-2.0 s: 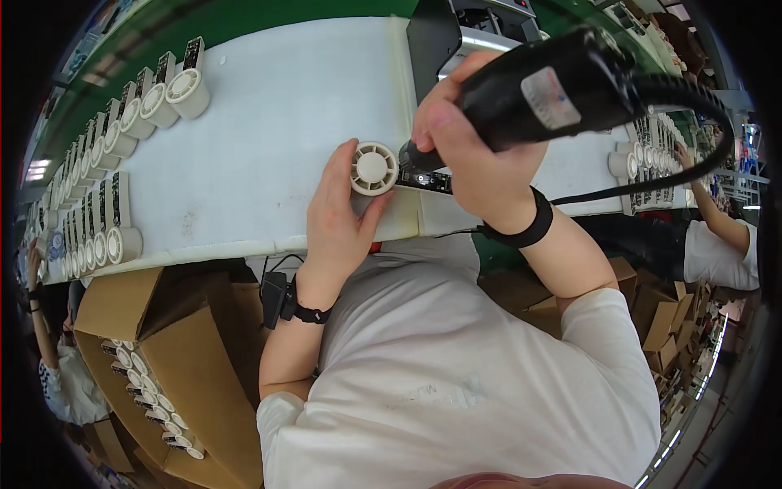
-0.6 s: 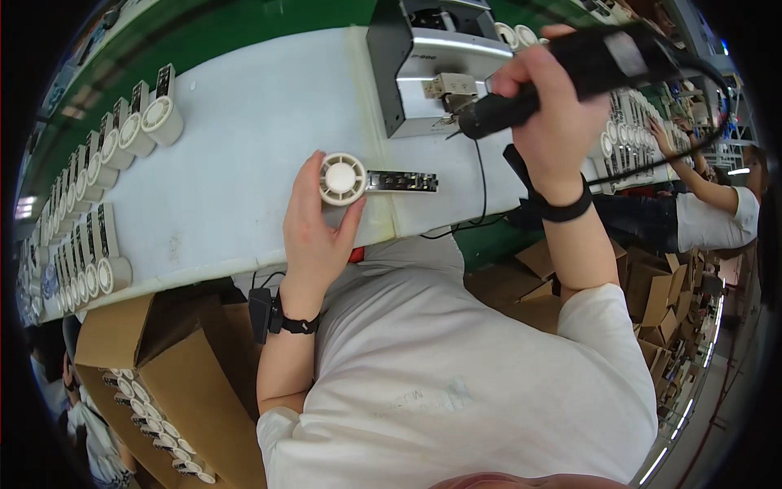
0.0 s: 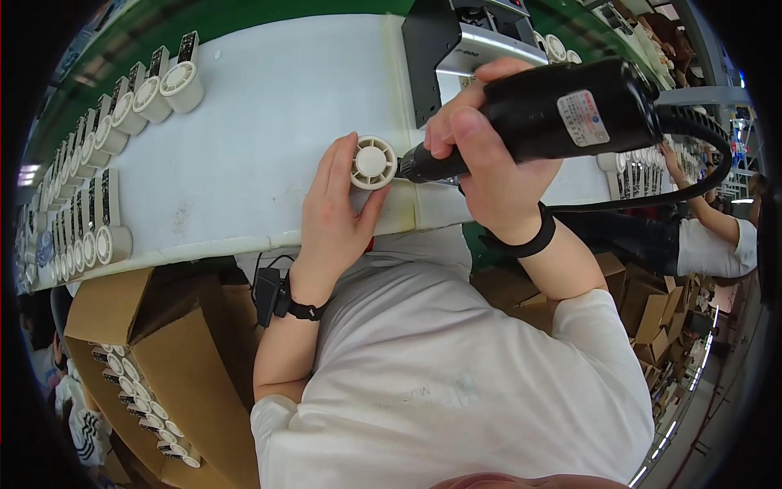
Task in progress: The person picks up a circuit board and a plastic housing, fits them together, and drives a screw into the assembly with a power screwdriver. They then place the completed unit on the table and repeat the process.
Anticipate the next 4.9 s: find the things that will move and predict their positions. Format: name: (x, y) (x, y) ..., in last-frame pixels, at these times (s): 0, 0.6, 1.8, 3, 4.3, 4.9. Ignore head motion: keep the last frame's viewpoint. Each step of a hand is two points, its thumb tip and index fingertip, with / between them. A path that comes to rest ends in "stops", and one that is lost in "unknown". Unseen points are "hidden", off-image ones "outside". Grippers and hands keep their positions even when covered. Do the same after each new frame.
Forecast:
black electric screwdriver: (538, 116) (524, 122) (493, 188) (502, 257) (574, 57) (574, 105)
white handheld fan housing with circuit board: (380, 165) (374, 159) (163, 230) (130, 228) stops
white handheld fan housing with circuit board: hidden hidden hidden (556, 148) (380, 169) (388, 169)
left hand: (379, 185)/(354, 131) (379, 185)/(354, 132) (191, 214)/(154, 215) (526, 161)/(560, 132) (398, 181)/(399, 164) (402, 180)/(403, 162)
right hand: (451, 116)/(474, 64) (445, 125)/(475, 78) (488, 169)/(489, 144) (461, 264)/(484, 236) (537, 46)/(550, 29) (519, 96)/(531, 66)

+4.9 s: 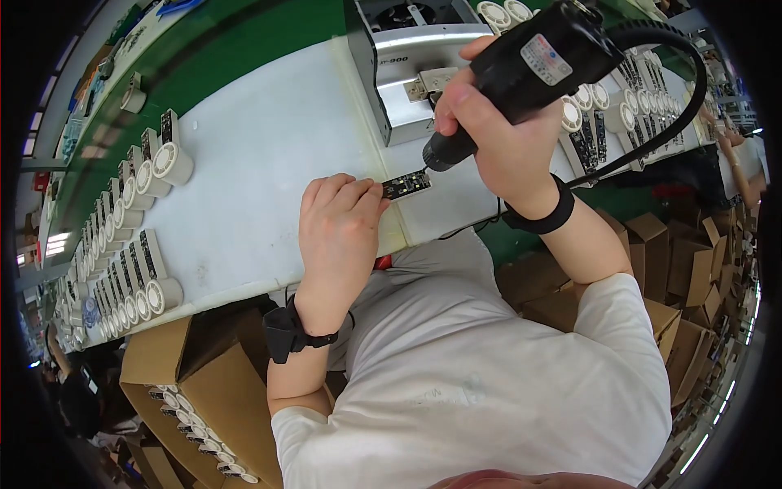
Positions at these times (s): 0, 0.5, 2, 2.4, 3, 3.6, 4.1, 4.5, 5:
black electric screwdriver: (519, 79) (493, 78) (541, 105) (537, 107) (532, 110) (526, 140) (564, 40) (524, 42) (410, 96)
white handheld fan housing with circuit board: (364, 197) (364, 195) (364, 194) (365, 194) (364, 194) (365, 195) (367, 200) (345, 205) (346, 206)
left hand: (381, 203)/(377, 187) (381, 201)/(377, 186) (381, 201)/(376, 186) (382, 201)/(377, 185) (382, 200)/(377, 187) (384, 203)/(380, 188) (373, 210)/(361, 171) (355, 228)/(313, 179) unknown
right hand: (450, 92)/(455, 53) (424, 104)/(431, 74) (476, 113)/(483, 69) (468, 114)/(478, 71) (480, 116)/(485, 73) (451, 153)/(465, 114) (498, 15)/outside (456, 42)/(465, 14) (306, 144)/(319, 77)

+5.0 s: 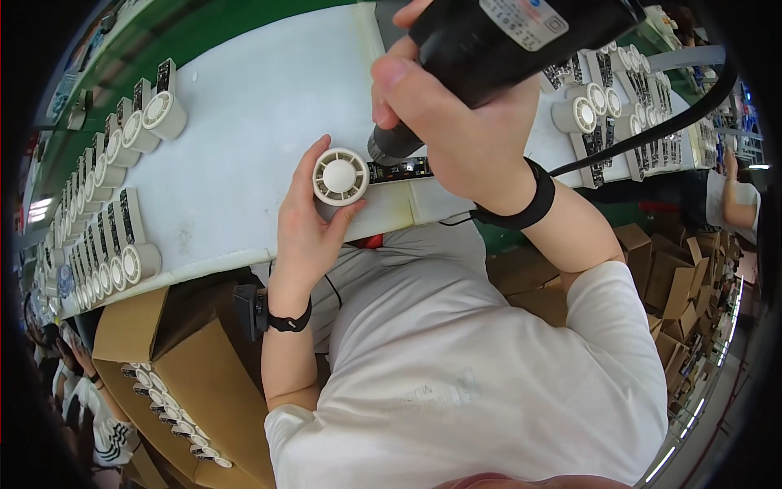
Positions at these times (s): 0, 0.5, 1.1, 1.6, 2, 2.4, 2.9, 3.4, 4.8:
black electric screwdriver: (489, 55) (468, 55) (573, 104) (557, 89) (461, 43) (441, 47) (410, 56) (617, 57) (498, 88)
right hand: (355, 83)/(392, 12) (351, 89)/(380, 34) (454, 107)/(484, 19) (425, 99)/(441, 12) (348, 73)/(377, 13) (337, 88)/(362, 38) (333, 95)/(346, 56) (621, 16)/outside (360, 130)/(380, 103)

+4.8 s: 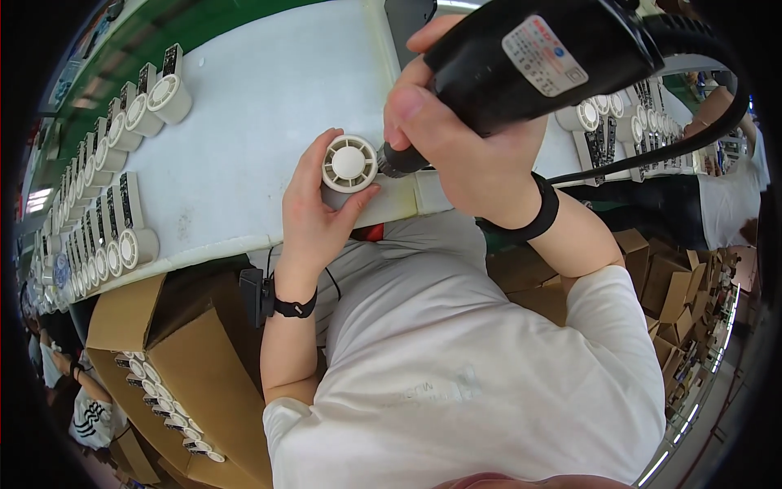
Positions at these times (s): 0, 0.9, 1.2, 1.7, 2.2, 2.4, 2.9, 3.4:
black electric screwdriver: (513, 73) (546, 137) (556, 158) (536, 180) (566, 226) (605, 243) (665, 114) (596, 21)
white handheld fan housing with circuit board: (359, 164) (370, 172) (202, 217) (142, 229) (150, 227) stops
white handheld fan housing with circuit board: (584, 120) (584, 120) (584, 120) (584, 120) (588, 125) (574, 127) (377, 149) (402, 139)
left hand: (371, 188)/(335, 132) (370, 206)/(352, 149) (226, 226)/(194, 207) (163, 221)/(133, 212) (552, 130)/(577, 95) (551, 134)/(568, 94) (377, 170)/(349, 123) (410, 156)/(413, 130)
right hand: (376, 106)/(397, 82) (539, 109)/(541, 51) (565, 139)/(560, 114) (524, 170)/(530, 141) (546, 242)/(555, 191) (596, 253)/(596, 203) (653, 91)/(653, 61) outside

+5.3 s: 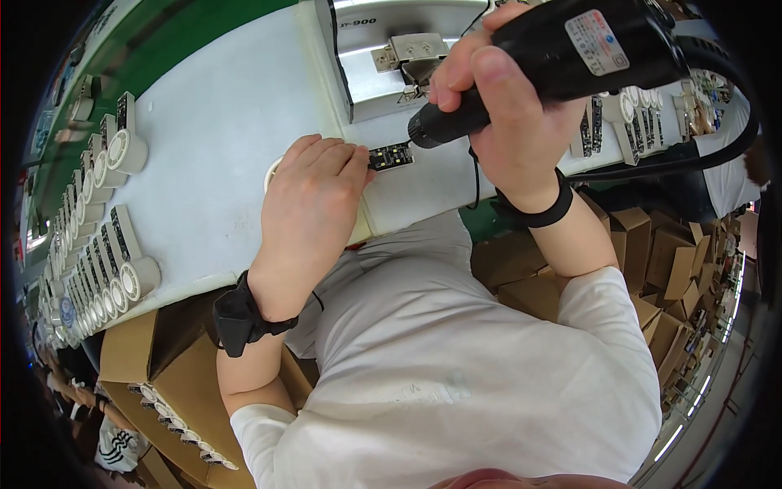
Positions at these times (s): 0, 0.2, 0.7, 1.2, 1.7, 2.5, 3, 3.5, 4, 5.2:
black electric screwdriver: (544, 67) (530, 63) (602, 42) (517, 27) (562, 105) (559, 102) (545, 97) (545, 122) (555, 3) (412, 47)
white handheld fan housing with circuit board: (318, 170) (314, 169) (311, 175) (307, 181) (298, 191) (300, 188) (301, 186) (302, 185) (309, 192) (303, 189)
left hand: (365, 174)/(361, 153) (363, 172)/(358, 154) (363, 173)/(356, 158) (364, 175)/(356, 160) (317, 201)/(269, 154) unknown
right hand: (491, 121)/(529, 64) (444, 120)/(489, 74) outside (496, 3)/outside (512, 99)/(504, 31) (529, 100)/(506, 32) (503, 95)/(489, 33) (463, 136)/(465, 67) outside (275, 104)/(306, 34)

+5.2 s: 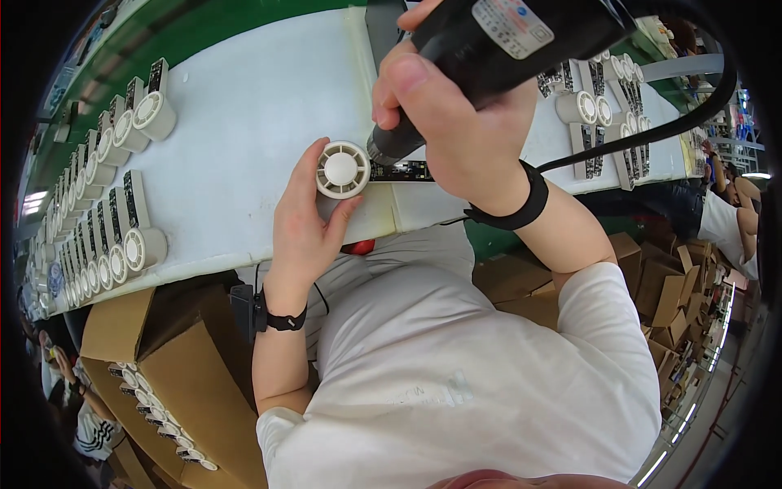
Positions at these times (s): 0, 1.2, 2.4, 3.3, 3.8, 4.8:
black electric screwdriver: (489, 61) (579, 47) (505, 98) (465, 136) (524, 173) (504, 175)
white handheld fan housing with circuit board: (353, 170) (350, 171) (356, 171) (357, 169) (247, 151) hidden
left hand: (354, 194)/(323, 139) (350, 194)/(318, 141) (360, 195)/(326, 141) (360, 190)/(324, 135) (265, 166)/(235, 141) (308, 13)/outside
right hand: (369, 78)/(400, 30) (553, 2)/outside (450, 115)/(424, 38) (388, 163)/(399, 92) (554, 145)/(535, 133) (513, 158)/(497, 147)

